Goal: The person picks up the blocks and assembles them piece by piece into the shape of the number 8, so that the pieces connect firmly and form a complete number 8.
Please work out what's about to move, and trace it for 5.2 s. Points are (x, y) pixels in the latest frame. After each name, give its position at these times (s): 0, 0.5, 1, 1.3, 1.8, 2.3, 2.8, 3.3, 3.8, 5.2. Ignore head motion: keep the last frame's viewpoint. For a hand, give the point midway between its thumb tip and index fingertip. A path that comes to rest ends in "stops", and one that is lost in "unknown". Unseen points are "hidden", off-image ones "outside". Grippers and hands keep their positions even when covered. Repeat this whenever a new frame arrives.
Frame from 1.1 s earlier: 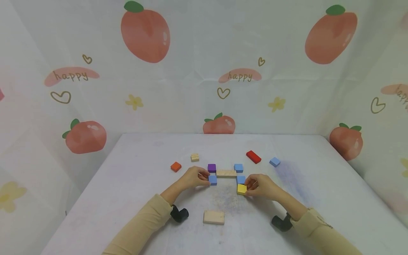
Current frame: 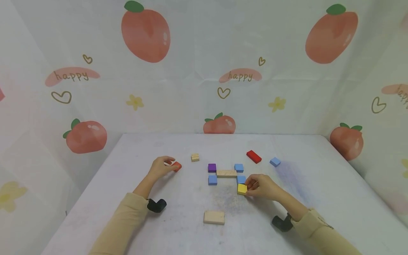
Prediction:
orange block: (177, 166) (177, 166) (176, 167) (183, 167) (197, 177) (209, 186) (212, 189) stops
left hand: (174, 165) (173, 167) (172, 169) (179, 170) (194, 179) (205, 189) (209, 192) stops

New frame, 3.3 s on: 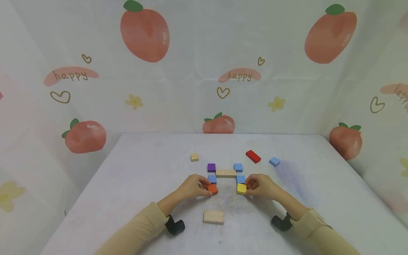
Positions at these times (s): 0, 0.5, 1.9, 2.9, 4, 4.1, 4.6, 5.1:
right hand: (244, 192) (244, 192) (244, 193) (244, 192) (244, 192) (244, 192) (245, 188) (233, 197)

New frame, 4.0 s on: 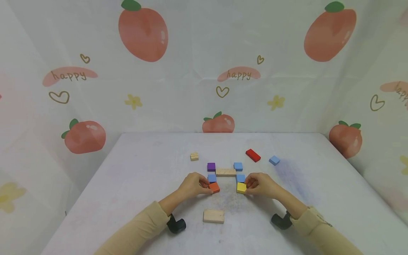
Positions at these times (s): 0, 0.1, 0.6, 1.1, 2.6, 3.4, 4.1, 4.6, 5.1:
wide plain wooden block: (214, 216) (214, 216) (214, 216) (214, 216) (214, 216) (223, 205) (226, 198) (227, 197) (228, 195)
right hand: (244, 191) (244, 191) (245, 187) (232, 197) (218, 219) (228, 207) (231, 200) (231, 199) (232, 197)

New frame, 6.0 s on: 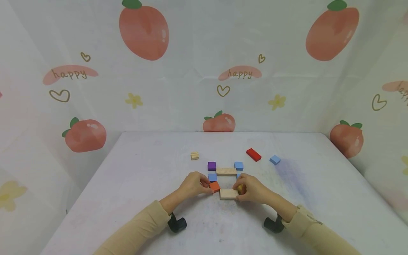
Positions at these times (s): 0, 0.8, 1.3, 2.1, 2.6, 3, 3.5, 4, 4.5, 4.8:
left hand: (210, 191) (210, 191) (209, 190) (209, 190) (209, 190) (209, 190) (209, 190) (210, 189) (206, 180) (208, 179)
right hand: (233, 196) (244, 190) (244, 190) (244, 191) (244, 190) (243, 190) (243, 190) (244, 190) (248, 180) (256, 169)

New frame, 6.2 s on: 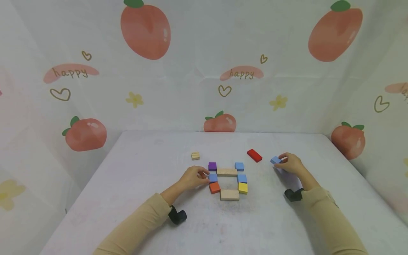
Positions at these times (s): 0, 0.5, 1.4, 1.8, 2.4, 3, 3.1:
light blue block: (276, 161) (275, 161) (259, 154) (247, 155) (240, 157) stops
right hand: (277, 163) (278, 163) (259, 156) (248, 156) (240, 158) stops

